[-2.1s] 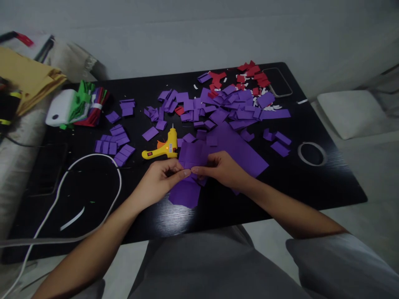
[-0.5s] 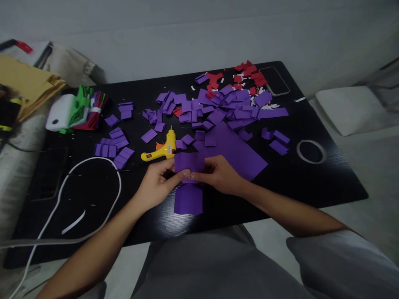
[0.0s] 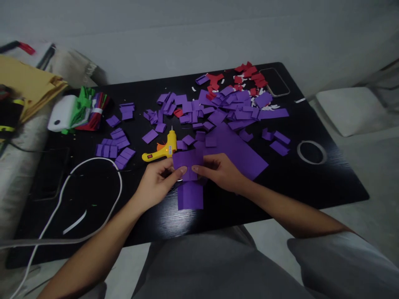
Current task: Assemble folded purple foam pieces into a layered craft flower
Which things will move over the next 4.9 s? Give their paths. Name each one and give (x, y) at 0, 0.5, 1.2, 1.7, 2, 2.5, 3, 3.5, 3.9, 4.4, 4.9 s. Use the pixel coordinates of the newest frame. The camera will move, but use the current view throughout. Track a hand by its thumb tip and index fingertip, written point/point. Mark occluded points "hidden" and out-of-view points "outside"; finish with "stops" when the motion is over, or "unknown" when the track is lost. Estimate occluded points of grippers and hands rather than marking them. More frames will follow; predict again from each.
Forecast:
folded purple foam piece: (190, 178) (189, 171) (188, 180) (187, 191) (190, 168) (185, 169) (187, 169) (185, 170) (183, 170) (186, 153) (187, 156)
left hand: (188, 169)/(186, 172) (187, 166)/(184, 168) (187, 173)/(187, 171) (186, 173)/(189, 166) (173, 153)/(178, 152) (181, 161)/(178, 159) (174, 161)/(180, 160) (184, 165)/(183, 164) (175, 160)/(176, 164) (178, 163)/(178, 150) (183, 164)/(182, 162)
right hand: (188, 172)/(195, 176) (190, 171)/(196, 166) (198, 162)/(189, 158) (192, 181)/(187, 170) (193, 164)/(193, 156) (189, 162)/(188, 156) (190, 157)/(190, 158) (189, 166)/(188, 162) (188, 166)/(189, 168) (194, 154)/(195, 152) (188, 166)/(190, 160)

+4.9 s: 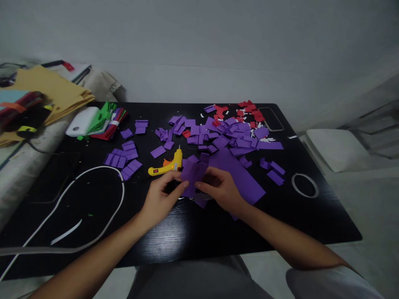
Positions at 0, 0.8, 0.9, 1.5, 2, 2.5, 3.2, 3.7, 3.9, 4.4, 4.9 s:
folded purple foam piece: (193, 175) (189, 188) (189, 188) (190, 190) (190, 179) (190, 184) (191, 193) (190, 191) stops
left hand: (188, 182)/(187, 180) (185, 184)/(190, 182) (185, 183)/(190, 183) (187, 185)/(186, 188) (184, 177)/(183, 177) (188, 184)/(184, 183) (182, 187)/(188, 184) stops

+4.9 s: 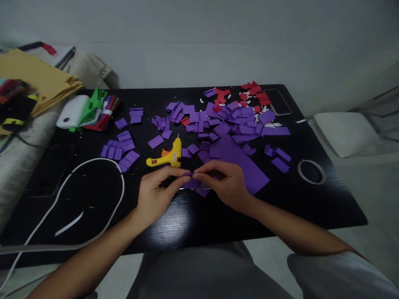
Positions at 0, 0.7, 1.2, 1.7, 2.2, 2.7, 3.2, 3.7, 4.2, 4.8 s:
folded purple foam piece: (191, 180) (192, 184) (190, 183) (189, 181) (191, 157) (197, 158) (198, 157) (200, 160) (203, 158) (195, 174)
left hand: (188, 177)/(189, 174) (187, 178)/(190, 176) (188, 178)/(189, 176) (186, 176)/(188, 174) (183, 172)/(189, 169) (179, 172)/(190, 172) (188, 177)/(182, 158) (189, 174)/(182, 161) (188, 173)/(183, 162) (187, 171)/(187, 159)
right hand: (192, 175)/(193, 174) (192, 178)/(193, 178) (192, 177)/(191, 178) (194, 179)/(192, 176) (199, 166)/(199, 160) (196, 166)/(198, 162) (198, 163)/(202, 159) (198, 167)/(206, 156) (202, 161)/(209, 154) (198, 166)/(200, 157)

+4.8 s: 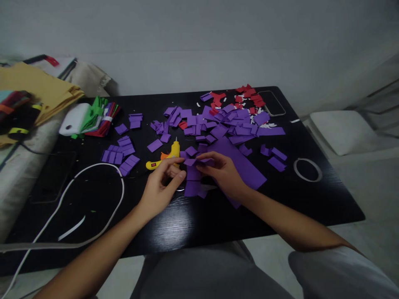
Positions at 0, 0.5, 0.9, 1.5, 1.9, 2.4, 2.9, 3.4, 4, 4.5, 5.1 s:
folded purple foam piece: (193, 175) (186, 183) (186, 181) (191, 172) (191, 170) (187, 166) (186, 164) (181, 189) (188, 173) (184, 177) (190, 183)
left hand: (185, 172)/(185, 161) (181, 176)/(185, 166) (184, 172)/(185, 164) (185, 170)/(184, 170) (185, 170)/(185, 174) (188, 172)/(186, 173) (188, 173)/(186, 168) (185, 181)/(186, 180) (172, 167)/(181, 161) (187, 175)/(180, 169) (189, 177)/(185, 174)
right hand: (196, 167)/(197, 159) (203, 171)/(191, 165) (198, 171)/(192, 163) (197, 167)/(196, 164) (196, 168)/(195, 167) (192, 174)/(195, 166) (192, 173)/(196, 166) (198, 171)/(190, 161) (194, 172)/(199, 161) (197, 163)/(196, 171) (193, 179)/(194, 176)

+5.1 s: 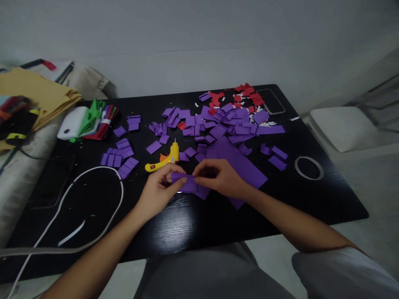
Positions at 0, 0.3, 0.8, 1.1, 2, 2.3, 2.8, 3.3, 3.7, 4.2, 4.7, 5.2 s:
folded purple foam piece: (190, 184) (191, 186) (188, 186) (188, 185) (193, 166) (192, 173) (188, 182) (187, 182) (189, 184) (188, 174) (191, 174) (189, 180)
left hand: (189, 178)/(185, 176) (186, 178)/(186, 177) (184, 184)/(188, 174) (188, 179)/(187, 177) (189, 179)/(184, 167) (187, 177)/(185, 174) (187, 179)/(188, 176) (183, 179)/(186, 180) (187, 179)/(186, 178) (182, 172)/(181, 174) (189, 178)/(187, 173) (187, 178)/(184, 176)
right hand: (193, 181)/(193, 177) (193, 175)/(194, 177) (188, 185)/(191, 178) (188, 183)/(188, 177) (192, 176)/(192, 165) (189, 183)/(190, 174) (191, 180)/(190, 175) (190, 177)/(189, 176) (189, 180)/(190, 178) (200, 157)/(197, 164) (191, 176)/(196, 165) (190, 180)/(193, 173)

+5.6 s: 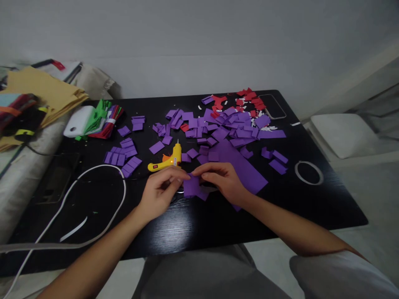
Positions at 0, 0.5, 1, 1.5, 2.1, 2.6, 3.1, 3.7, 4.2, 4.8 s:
folded purple foam piece: (191, 185) (191, 184) (192, 185) (192, 185) (192, 184) (191, 175) (191, 177) (200, 198) (213, 153) (218, 149)
black-handled scissors: (192, 190) (192, 190) (192, 190) (192, 190) (192, 190) (192, 190) (192, 190) (191, 190) (190, 189) (174, 179)
left hand: (182, 178)/(189, 181) (187, 178)/(188, 177) (187, 180)/(190, 179) (187, 180)/(188, 180) (187, 177)/(187, 179) (185, 172)/(186, 168) (192, 180)/(189, 181) (194, 197)/(200, 189) (164, 196)/(174, 188) (160, 191)/(157, 184)
right hand: (197, 177)/(193, 175) (193, 182)/(196, 173) (192, 179)/(192, 178) (193, 178)/(192, 179) (194, 176)/(193, 178) (195, 180)/(191, 164) (192, 179)/(196, 177) (197, 205)/(193, 198) (212, 151)/(215, 150) (218, 145)/(218, 148)

